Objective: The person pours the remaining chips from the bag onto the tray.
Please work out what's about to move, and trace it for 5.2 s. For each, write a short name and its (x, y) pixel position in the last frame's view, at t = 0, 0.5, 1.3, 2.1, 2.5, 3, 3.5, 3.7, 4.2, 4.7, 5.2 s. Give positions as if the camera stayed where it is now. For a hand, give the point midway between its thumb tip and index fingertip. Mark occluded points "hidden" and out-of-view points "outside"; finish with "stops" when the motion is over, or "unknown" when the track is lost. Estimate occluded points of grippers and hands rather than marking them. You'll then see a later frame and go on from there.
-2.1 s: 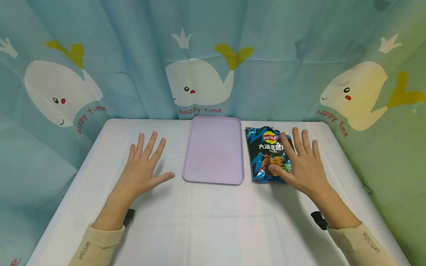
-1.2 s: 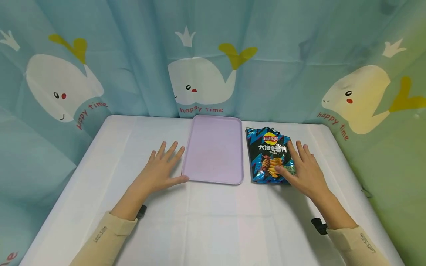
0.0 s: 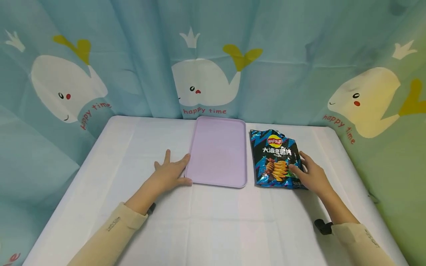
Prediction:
blue and black chip bag: (276, 159) (273, 158) (275, 151) (260, 149) (255, 148) (251, 146) (252, 146) (252, 145) (253, 145) (252, 143) (251, 141)
right hand: (296, 158) (294, 153) (298, 144) (286, 133) (274, 130) (264, 127) (256, 125) (251, 124) (247, 124) (245, 121) (242, 117)

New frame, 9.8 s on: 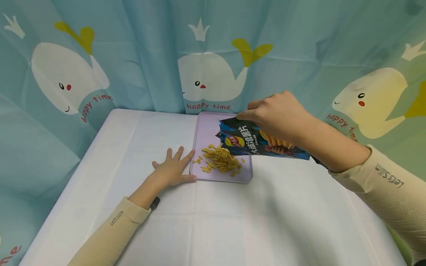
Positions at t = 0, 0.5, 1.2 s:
blue and black chip bag: (260, 139) (263, 136) (288, 147)
right hand: (249, 116) (280, 107) (320, 141)

